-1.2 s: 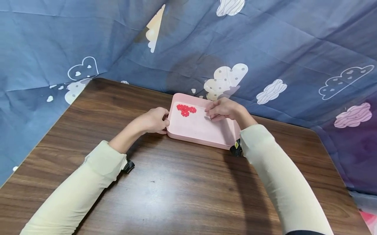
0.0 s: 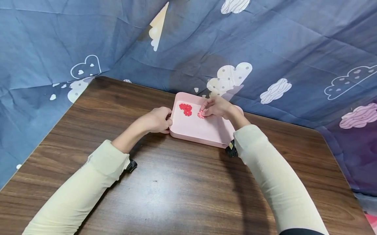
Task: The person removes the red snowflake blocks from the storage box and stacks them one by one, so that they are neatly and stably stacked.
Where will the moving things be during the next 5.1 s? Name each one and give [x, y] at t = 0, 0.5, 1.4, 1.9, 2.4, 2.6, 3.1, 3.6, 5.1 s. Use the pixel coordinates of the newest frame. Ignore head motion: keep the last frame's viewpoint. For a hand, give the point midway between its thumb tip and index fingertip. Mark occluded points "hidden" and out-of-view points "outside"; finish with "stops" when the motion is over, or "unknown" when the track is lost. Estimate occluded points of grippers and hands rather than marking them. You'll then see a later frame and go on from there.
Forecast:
red snowflake block: [201, 114] [204, 115] [225, 115] [244, 118] [255, 126] stops
right hand: [209, 114] [212, 114] [232, 114] [251, 116] [262, 124] [262, 125] [262, 126] [262, 124] [201, 112]

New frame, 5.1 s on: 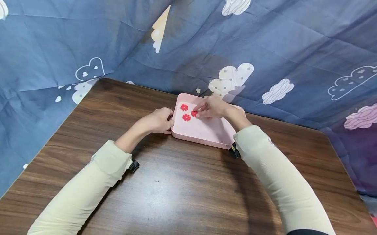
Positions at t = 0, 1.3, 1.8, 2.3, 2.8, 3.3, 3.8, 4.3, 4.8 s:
red snowflake block: [194, 114] [213, 112] [233, 112] [254, 118] [259, 127] [257, 128] stops
right hand: [202, 113] [219, 110] [240, 111] [260, 117] [268, 125] [266, 126] [258, 119] [226, 115] [200, 115]

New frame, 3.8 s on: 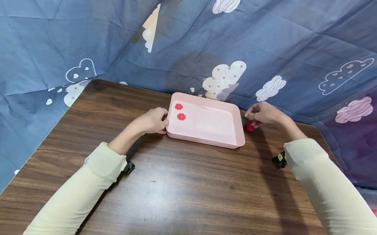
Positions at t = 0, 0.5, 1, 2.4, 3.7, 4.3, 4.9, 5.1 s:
red snowflake block: [181, 117] [181, 117] [181, 117] [184, 114] [232, 115] [252, 117] [252, 122] [252, 123]
right hand: [252, 116] [221, 113] [195, 114] [192, 113] [238, 115] [259, 118] [262, 122] [263, 123]

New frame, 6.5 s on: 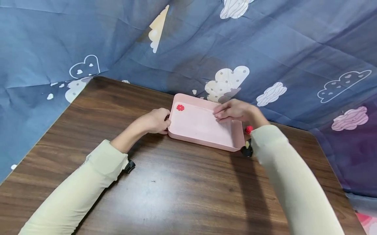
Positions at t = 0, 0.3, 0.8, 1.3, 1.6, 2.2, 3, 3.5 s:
red snowflake block: [180, 108] [180, 108] [178, 114] [179, 114] [182, 115] [189, 117] [210, 116] hidden
right hand: [222, 113] [201, 110] [187, 113] [187, 116] [189, 116] [197, 115] [217, 115] unknown

